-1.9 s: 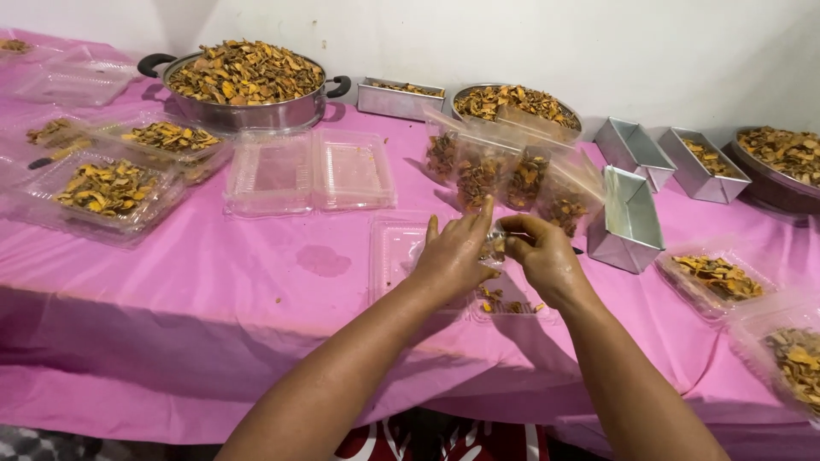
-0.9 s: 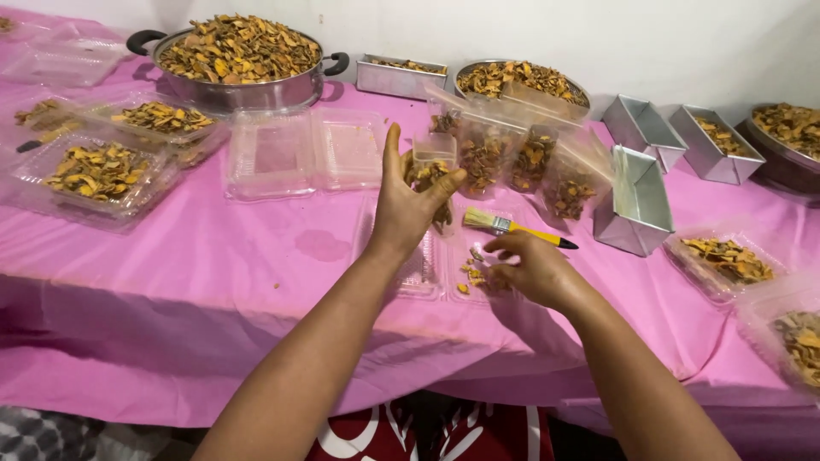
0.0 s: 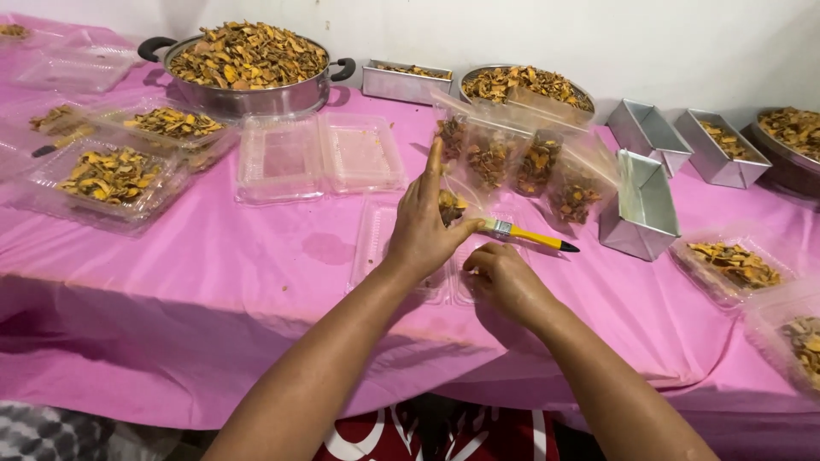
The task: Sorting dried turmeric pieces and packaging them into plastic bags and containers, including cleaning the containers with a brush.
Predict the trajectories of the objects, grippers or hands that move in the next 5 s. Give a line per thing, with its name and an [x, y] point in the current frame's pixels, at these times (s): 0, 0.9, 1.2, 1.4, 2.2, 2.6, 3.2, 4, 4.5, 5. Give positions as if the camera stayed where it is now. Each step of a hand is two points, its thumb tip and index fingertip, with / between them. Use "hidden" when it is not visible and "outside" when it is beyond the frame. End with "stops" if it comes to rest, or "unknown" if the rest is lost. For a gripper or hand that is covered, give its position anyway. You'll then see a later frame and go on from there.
small zip bag of turmeric pieces: [454, 205] [468, 215] [487, 225] [487, 226] [542, 114] [523, 124] [426, 153] [446, 217] [476, 230] [451, 199]
small bunch of dried turmeric bits: [483, 285] [518, 296] [518, 296] [518, 296] [518, 296] [518, 296] [518, 296] [502, 291] [513, 224] hidden
left hand: [481, 224]/[436, 141] [491, 240]/[454, 155] [505, 251]/[476, 162] [507, 245]/[463, 153] [562, 75]/[465, 57] [537, 75]/[453, 71] [465, 166]/[367, 88] [468, 249]/[448, 149] [488, 267]/[486, 172] [484, 220]/[410, 136]
right hand: [466, 284]/[463, 277] [512, 232]/[510, 215] [504, 210]/[493, 195] [546, 195]/[534, 172] [487, 303]/[435, 272] [506, 259]/[454, 236] [539, 274]/[530, 252] [492, 302]/[491, 297] [497, 229]/[497, 214] [525, 288]/[507, 271]

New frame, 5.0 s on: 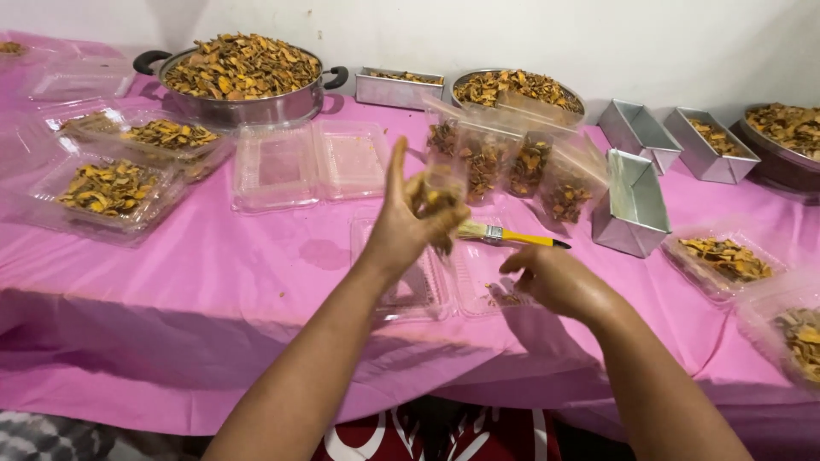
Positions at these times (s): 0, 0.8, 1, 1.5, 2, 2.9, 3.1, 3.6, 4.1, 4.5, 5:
small zip bag of turmeric pieces: [441, 202] [452, 219] [461, 233] [470, 241] [479, 237] [478, 246] [486, 257] [490, 248] [498, 274] [504, 279] [489, 291]
left hand: [472, 222]/[399, 142] [482, 242]/[423, 148] [482, 262]/[449, 160] [492, 270]/[463, 170] [479, 224]/[462, 172] [486, 210]/[489, 196] [501, 223]/[503, 213] [483, 213]/[487, 204] [507, 234]/[504, 222] [520, 248]/[515, 232] [499, 250]/[502, 247]
right hand: [518, 288]/[500, 271] [486, 301]/[481, 300] [491, 297]/[486, 289] [497, 222]/[494, 209] [518, 230]/[503, 219] [512, 257]/[497, 245] [509, 269]/[503, 273] [529, 246]/[531, 233] [535, 246]/[537, 227] [520, 251]/[521, 251] [515, 259]/[510, 249]

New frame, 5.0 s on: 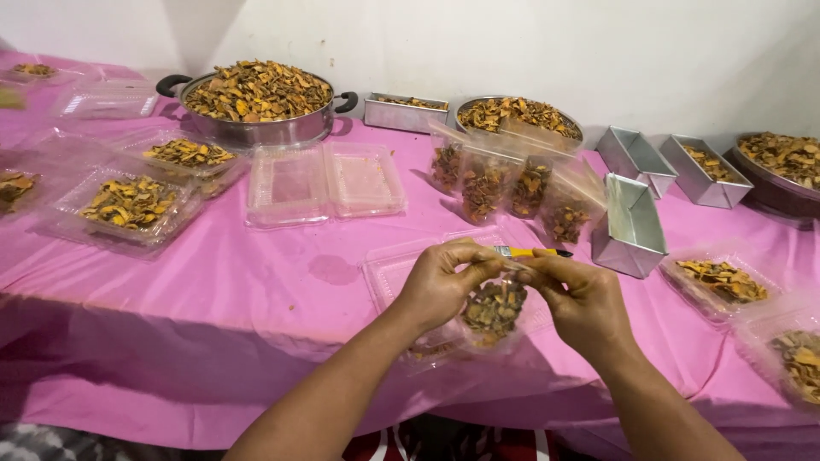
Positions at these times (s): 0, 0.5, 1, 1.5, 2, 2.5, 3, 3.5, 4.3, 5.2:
small zip bag of turmeric pieces: [493, 305] [564, 219] [529, 209] stops
open clear clamshell container: [461, 297] [461, 297] [467, 288] [475, 296] [460, 302] [447, 312] [399, 320] [361, 151] [337, 173] [332, 173]
yellow-handled brush: [515, 252] [515, 252] [515, 252] [515, 252] [515, 252] [510, 272] [603, 263] [703, 254] outside [741, 296]
clear clamshell box of turmeric slices: [789, 356] [789, 356] [789, 356] [789, 356] [789, 356] [789, 356] [789, 356] [789, 356] [789, 356] outside
left hand: [503, 267]/[506, 264] [474, 269]/[480, 240] [458, 366]/[493, 336] [475, 388]/[499, 339] [420, 387]/[467, 353] [447, 366]/[460, 353] [380, 365]/[407, 347] [359, 186]/[371, 174] [347, 198]/[359, 162] [323, 183]/[349, 176]
right hand: [518, 276]/[513, 266] [594, 213]/[588, 201] [548, 207]/[546, 187] [564, 225]/[572, 201] [707, 303]/[704, 293] [525, 284]/[523, 282] [626, 298]/[623, 278] [729, 298]/[732, 275] outside [733, 306]/[729, 311]

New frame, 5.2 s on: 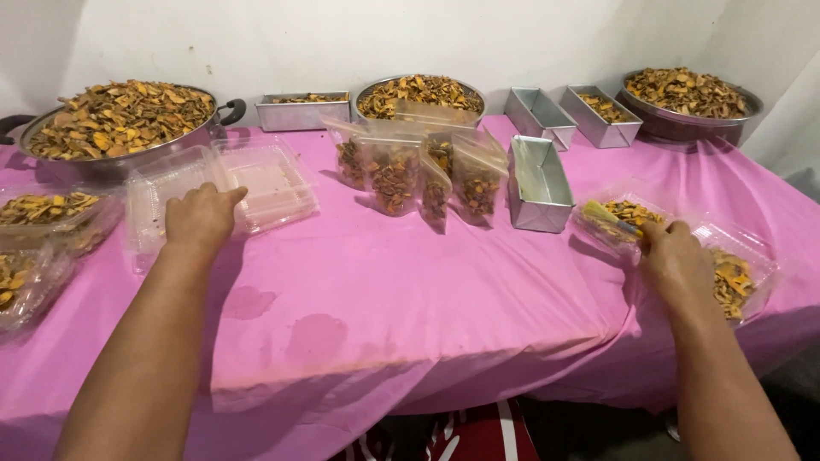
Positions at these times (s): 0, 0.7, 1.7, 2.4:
yellow-handled brush: [637, 234] [633, 241] [670, 237] [681, 244]
clear clamshell box of turmeric slices: [624, 222] [626, 220] [640, 217] [647, 219]
clear clamshell box of turmeric slices: [725, 275] [727, 276] [744, 258] [745, 254]
left hand: [215, 207]/[246, 193] [214, 238]/[245, 175] [239, 247]/[245, 205] [244, 245]/[251, 214]
right hand: [638, 241]/[636, 247] [645, 274]/[646, 239] [655, 254]/[676, 232] [690, 250]/[689, 229]

